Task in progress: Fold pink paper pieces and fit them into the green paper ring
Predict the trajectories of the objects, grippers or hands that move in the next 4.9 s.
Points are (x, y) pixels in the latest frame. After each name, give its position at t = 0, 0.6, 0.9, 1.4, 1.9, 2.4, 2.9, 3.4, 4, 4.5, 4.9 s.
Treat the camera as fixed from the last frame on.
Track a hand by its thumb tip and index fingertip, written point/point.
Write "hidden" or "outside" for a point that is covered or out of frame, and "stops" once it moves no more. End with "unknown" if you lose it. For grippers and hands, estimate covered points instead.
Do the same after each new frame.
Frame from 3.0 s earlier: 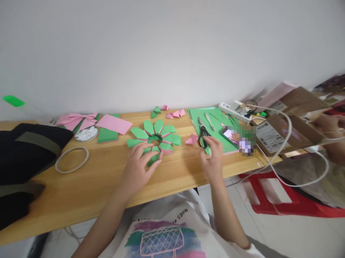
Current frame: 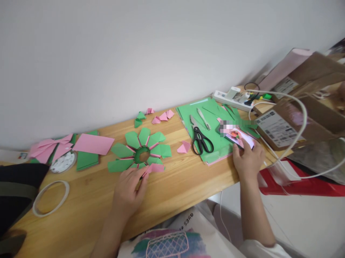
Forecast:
green and pink paper ring: (142, 156) (142, 156) (142, 156) (142, 156) (143, 155) (143, 156) (140, 156) (134, 161) (134, 160) (135, 158) (132, 156)
left hand: (146, 174)/(151, 169) (147, 174)/(152, 169) (147, 174)/(152, 170) (148, 174)/(152, 170) (148, 175)/(152, 171) (150, 176)/(153, 172) (144, 176)/(149, 172) (136, 174)/(136, 177) (131, 176)/(135, 177) (115, 184)/(125, 180) (96, 177)/(108, 171)
right hand: (234, 145)/(240, 139) (236, 145)/(242, 139) (236, 145)/(242, 139) (233, 145)/(240, 139) (235, 144)/(242, 139) (238, 144)/(246, 139) (178, 177)/(173, 158) (151, 168)/(150, 167) (153, 170)/(150, 170) (174, 167)/(172, 161) (187, 143)/(186, 145)

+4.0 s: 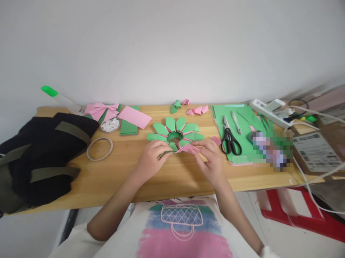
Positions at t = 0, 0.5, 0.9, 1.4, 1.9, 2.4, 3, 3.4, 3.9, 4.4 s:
green and pink paper ring: (175, 139) (173, 138) (168, 136) (171, 136) (169, 136) (163, 142) (163, 142) (174, 139) stops
folded pink paper piece: (216, 140) (216, 140) (213, 145) (196, 161) (200, 170) (206, 161) (186, 147) (195, 155) (196, 157) (198, 163)
left hand: (170, 151)/(172, 153) (154, 154)/(162, 153) (140, 143)/(148, 142) (172, 159)/(175, 152) (164, 156)/(163, 147) (135, 139)/(140, 131) (159, 160)/(163, 154) (152, 148)/(166, 146) (193, 160)/(193, 153) (190, 162)/(197, 160)
right hand: (193, 151)/(188, 151) (206, 156)/(204, 150) (217, 140)/(214, 142) (202, 157)/(196, 157) (198, 166)/(199, 171) (202, 161)/(201, 159) (186, 144)/(187, 148) (195, 152)/(196, 159) (200, 156)/(199, 155) (198, 160)/(195, 162)

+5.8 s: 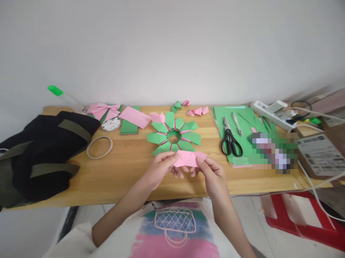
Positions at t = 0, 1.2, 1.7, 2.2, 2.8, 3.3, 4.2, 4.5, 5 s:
folded pink paper piece: (189, 159) (187, 184) (193, 187) (191, 187) (190, 182) (184, 193) (131, 161) (114, 153) (118, 155)
white tape roll: (100, 148) (100, 148) (100, 148) (100, 148) (100, 148) (100, 148) (100, 148) (101, 146) (155, 153)
left hand: (185, 155)/(184, 166) (187, 181)/(190, 184) (197, 189)/(193, 196) (195, 192)/(190, 197) (193, 191)/(189, 192) (184, 197)/(182, 197) (118, 157)/(121, 154) (105, 154)/(107, 153) (156, 164)/(158, 162)
right hand: (196, 158)/(192, 166) (193, 184)/(193, 182) (192, 183)/(195, 187) (193, 181)/(195, 184) (193, 182)/(194, 186) (191, 154)/(194, 152) (180, 160)/(178, 159) (178, 165)/(176, 169) (170, 165)/(164, 150)

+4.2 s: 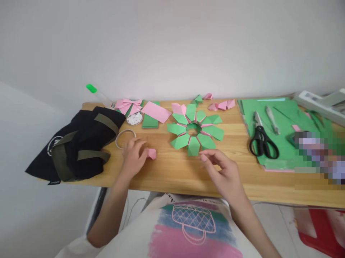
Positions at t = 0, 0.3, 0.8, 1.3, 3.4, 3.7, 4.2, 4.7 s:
folded pink paper piece: (152, 153) (137, 145) (142, 147) stops
white tape roll: (126, 138) (126, 138) (181, 148) (201, 156) (182, 175) (110, 134) (119, 138) (128, 141)
small white tape strip: hidden hidden hidden hidden hidden (190, 163) (196, 163) (203, 159)
left hand: (141, 149)/(143, 146) (130, 146)/(131, 145) (180, 159)/(182, 157) (193, 168)/(198, 164) (181, 161)/(177, 142) (124, 134)/(119, 126) (138, 138)/(138, 136) (198, 159)/(198, 164)
right hand: (203, 157)/(201, 156) (201, 162)/(199, 165) (195, 161)/(190, 146) (210, 171)/(204, 166) (262, 209)/(276, 187) (195, 183)/(189, 163) (202, 172)/(197, 165) (208, 167)/(203, 158)

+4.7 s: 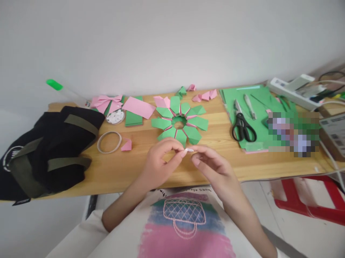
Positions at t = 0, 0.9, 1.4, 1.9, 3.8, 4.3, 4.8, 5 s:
small white tape strip: (189, 150) (197, 144) (199, 143) (203, 144) (188, 158) (194, 159) (164, 154) (114, 156)
left hand: (184, 151)/(184, 156) (191, 159)/(200, 147) (188, 155)/(200, 147) (188, 153)/(202, 148) unknown
right hand: (194, 158)/(189, 150) (199, 146)/(195, 147) (200, 145)/(199, 149) (209, 144)/(207, 143) (199, 159)/(193, 155) (197, 158)/(201, 154) (206, 167)/(210, 158) (205, 162)/(202, 162)

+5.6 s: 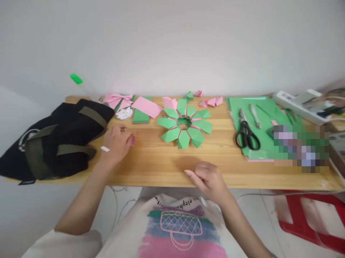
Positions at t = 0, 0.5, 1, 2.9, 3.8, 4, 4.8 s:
folded pink paper piece: (132, 140) (194, 175) (198, 168) (142, 164) (198, 165) (204, 169) (194, 164)
small white tape strip: (105, 149) (155, 163) (156, 160) (110, 164) (155, 162) (163, 163) (160, 165)
left hand: (130, 137)/(132, 137) (195, 165)/(196, 167) (192, 161)/(195, 157) (137, 159)/(141, 153) (190, 158)/(193, 159) (198, 160)/(201, 163) (193, 160)/(195, 166)
right hand: (186, 171)/(201, 186) (199, 169)/(197, 156) (200, 162)/(195, 161) unknown

